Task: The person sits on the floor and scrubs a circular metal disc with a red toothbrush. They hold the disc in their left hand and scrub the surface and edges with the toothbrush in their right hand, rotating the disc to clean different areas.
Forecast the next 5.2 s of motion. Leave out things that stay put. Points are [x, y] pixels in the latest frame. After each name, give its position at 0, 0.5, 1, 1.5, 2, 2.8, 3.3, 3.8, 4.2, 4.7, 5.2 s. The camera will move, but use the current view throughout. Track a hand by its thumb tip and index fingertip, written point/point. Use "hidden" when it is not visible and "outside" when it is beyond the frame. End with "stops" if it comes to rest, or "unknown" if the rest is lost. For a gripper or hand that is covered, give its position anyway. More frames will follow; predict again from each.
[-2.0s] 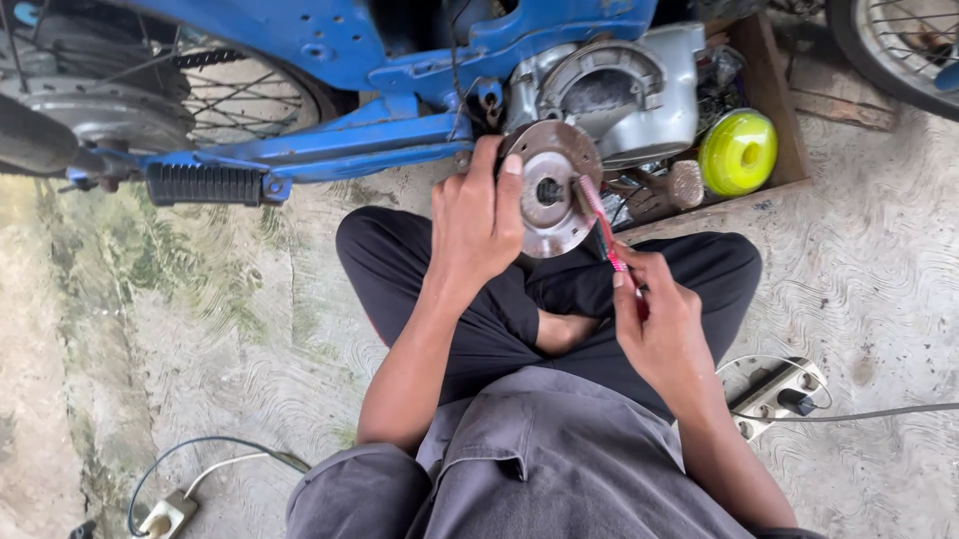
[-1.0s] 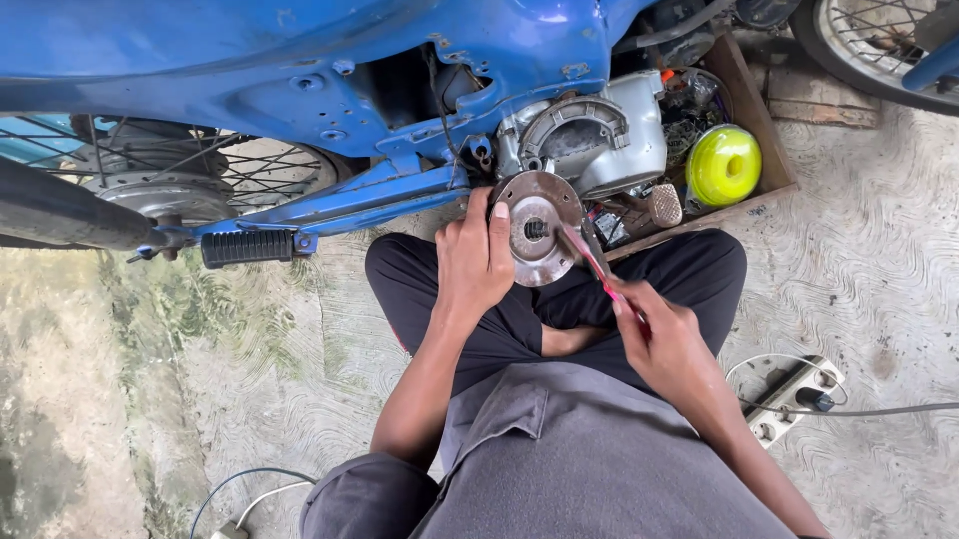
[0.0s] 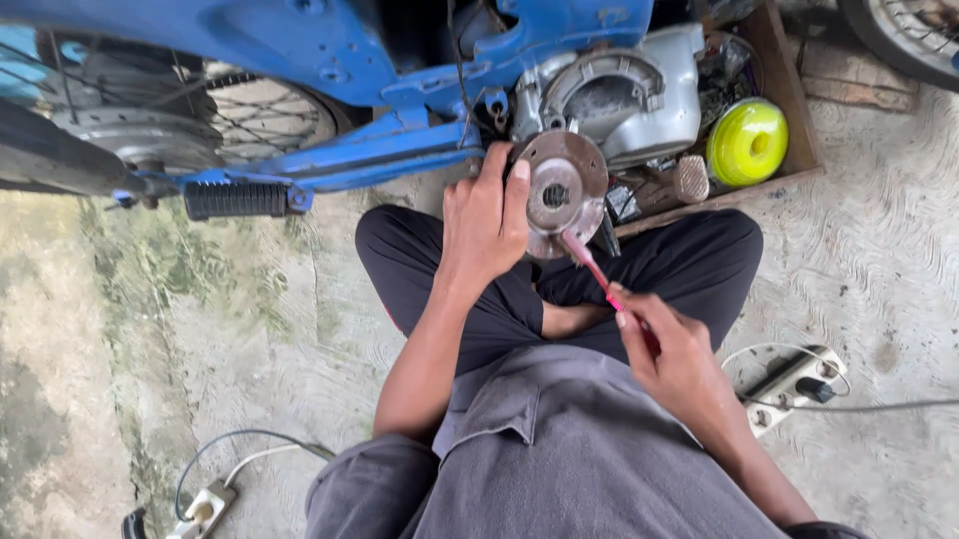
red toothbrush: [604, 284] [588, 291] [575, 272] [577, 295] [586, 272] [619, 279] [610, 279] [607, 277] [629, 263] [628, 267] [619, 272]
left hand: [515, 165]/[517, 146] [519, 167]/[512, 144] [518, 175]/[514, 155] [513, 174]/[516, 158] [519, 171]/[516, 154] [521, 173]/[522, 160] [523, 173]/[521, 154] [523, 206]/[542, 144] [522, 210]/[535, 146] [518, 210]/[532, 149] [515, 211]/[525, 141]
right hand: [622, 317]/[613, 304] [603, 325]/[601, 311] [587, 306]/[583, 285] [586, 330]/[584, 312] [600, 300]/[594, 284] [632, 303]/[626, 290] [624, 307]/[618, 295] [621, 305]/[617, 291] [641, 289]/[638, 269] [638, 294]/[639, 283] [628, 300]/[631, 286]

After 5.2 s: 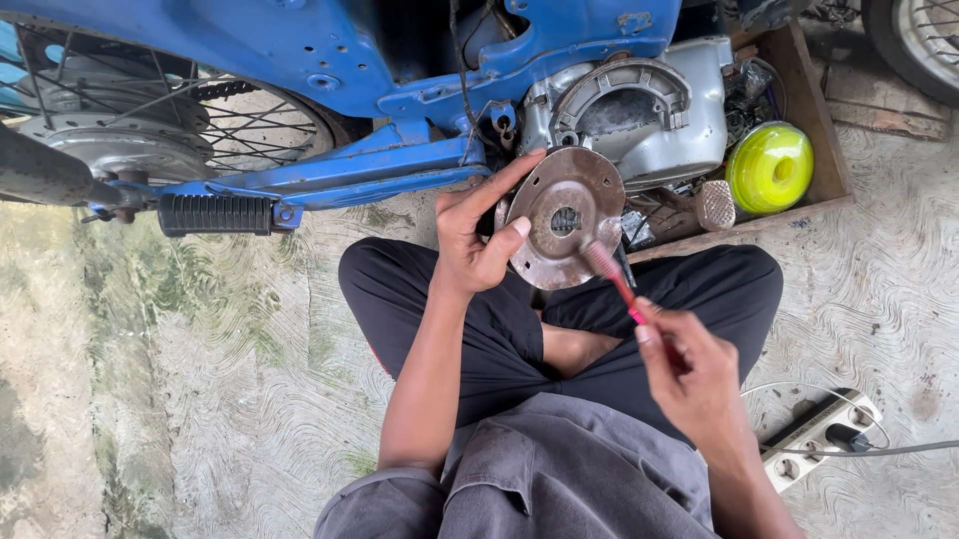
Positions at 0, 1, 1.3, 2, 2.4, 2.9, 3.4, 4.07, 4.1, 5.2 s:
red toothbrush: [631, 301] [621, 309] [621, 317] [635, 301] [636, 301] [656, 284] [655, 286] [625, 311] [632, 310] [640, 295]
right hand: [641, 331]/[643, 317] [636, 341]/[636, 335] [634, 348]/[630, 335] [649, 330]/[645, 317] [652, 334]/[646, 318] [670, 319]/[662, 296] [672, 323]/[662, 296] [656, 337]/[647, 325] [653, 339]/[643, 325] [660, 329]/[652, 319]

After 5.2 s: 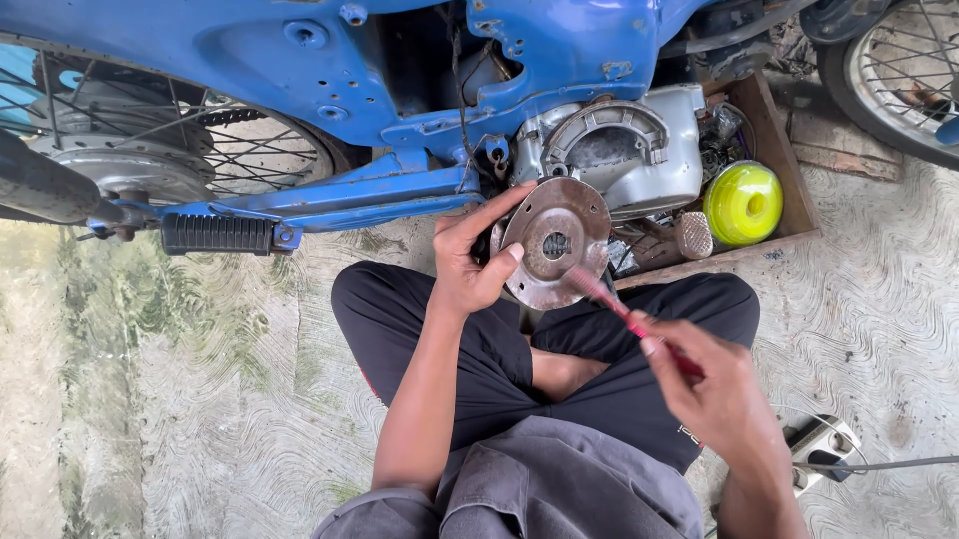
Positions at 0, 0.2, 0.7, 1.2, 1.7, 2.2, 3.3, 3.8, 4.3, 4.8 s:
red toothbrush: [629, 319] [600, 328] [595, 320] [596, 318] [635, 303] [642, 301] [611, 323] [619, 269] [623, 276] [629, 290]
right hand: [648, 352]/[641, 342] [621, 361]/[614, 346] [617, 350]/[610, 335] [616, 347]/[607, 331] [658, 335]/[649, 320] [666, 334]/[659, 317] [634, 354]/[627, 341] [634, 291]/[620, 284] [642, 308]/[633, 285] [649, 323]/[642, 306]

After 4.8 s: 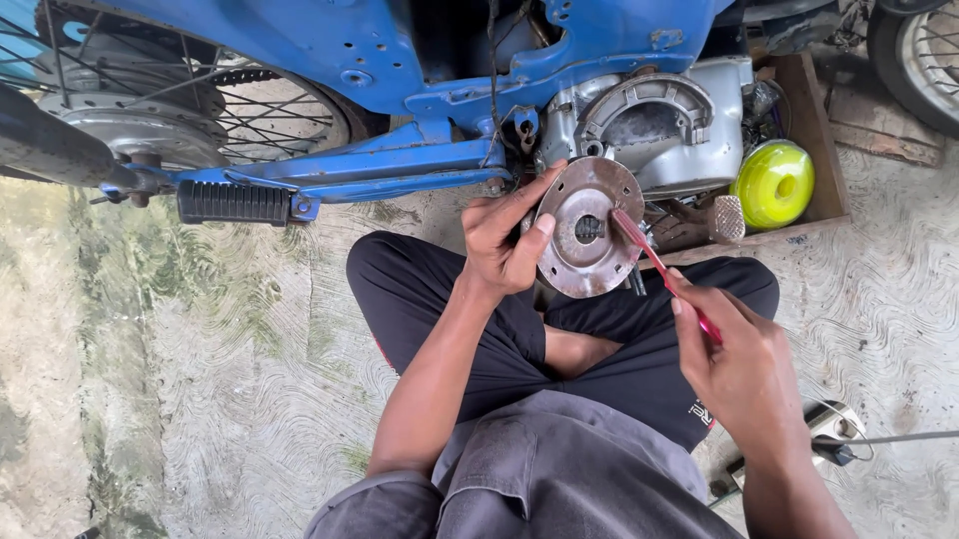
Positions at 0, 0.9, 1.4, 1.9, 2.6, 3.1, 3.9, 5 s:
red toothbrush: [662, 273] [625, 255] [620, 302] [673, 284] [650, 323] [661, 306] [666, 298] [648, 318]
right hand: [682, 308]/[675, 290] [648, 291]/[637, 266] [644, 334]/[633, 315] [694, 315]/[686, 296] [669, 355]/[660, 350] [677, 335]/[670, 325] [682, 330]/[676, 314] [671, 351]/[667, 356]

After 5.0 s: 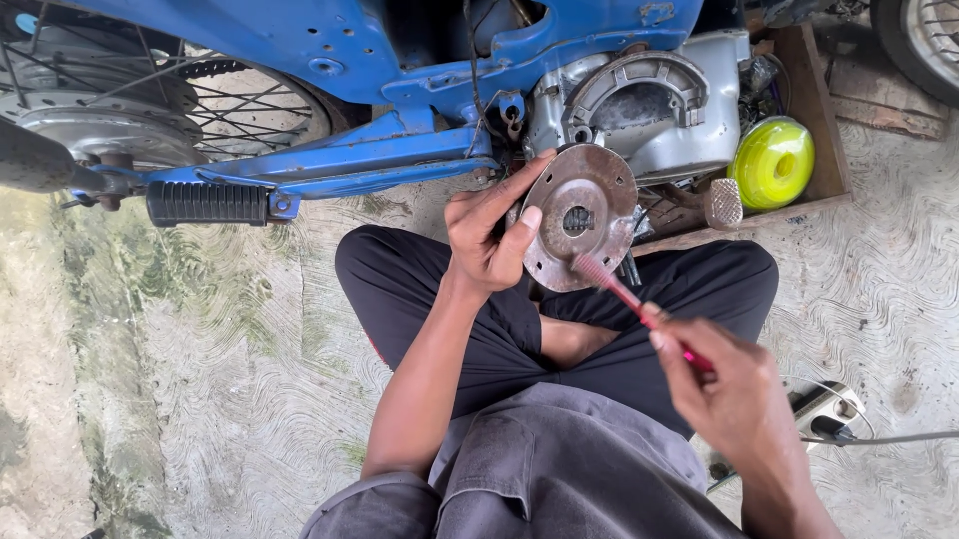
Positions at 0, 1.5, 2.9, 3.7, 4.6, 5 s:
red toothbrush: [638, 308] [600, 285] [651, 252] [637, 233] [665, 265] [665, 273]
right hand: [662, 342]/[658, 347] [623, 318]/[614, 298] [677, 280]/[659, 275] [660, 267]/[650, 244] [689, 293]/[678, 288] [700, 304]/[686, 284]

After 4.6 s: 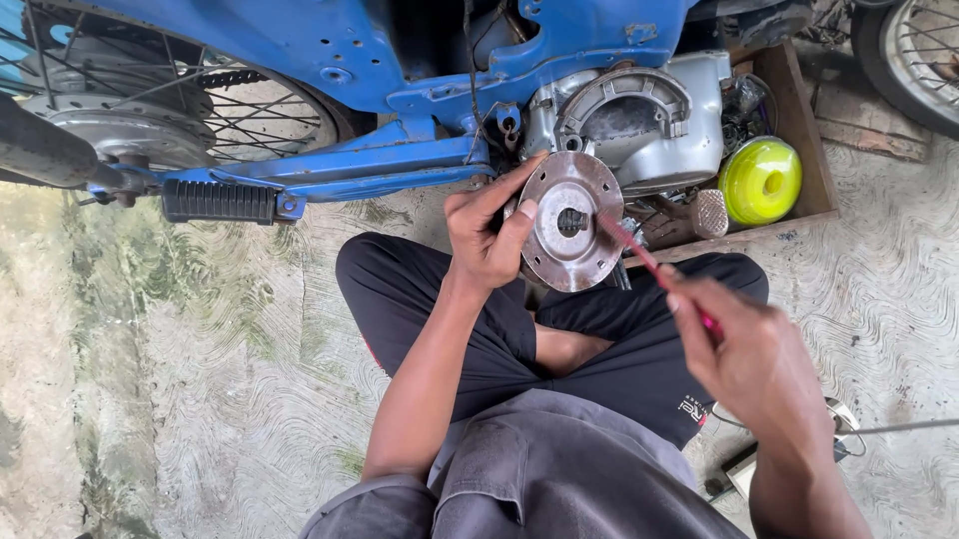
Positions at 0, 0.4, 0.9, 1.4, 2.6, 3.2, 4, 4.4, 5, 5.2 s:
red toothbrush: [658, 271] [657, 279] [641, 237] [653, 248] [639, 243] [602, 250] [656, 279] [638, 298] [614, 297] [631, 310]
right hand: [680, 298]/[670, 293] [691, 309]/[678, 290] [653, 254]/[645, 249] [660, 262]/[655, 261] [659, 271]/[648, 253] [624, 279]/[617, 263] [678, 306]/[671, 298] [668, 328]/[656, 324] [638, 326]/[629, 309] [656, 342]/[644, 324]

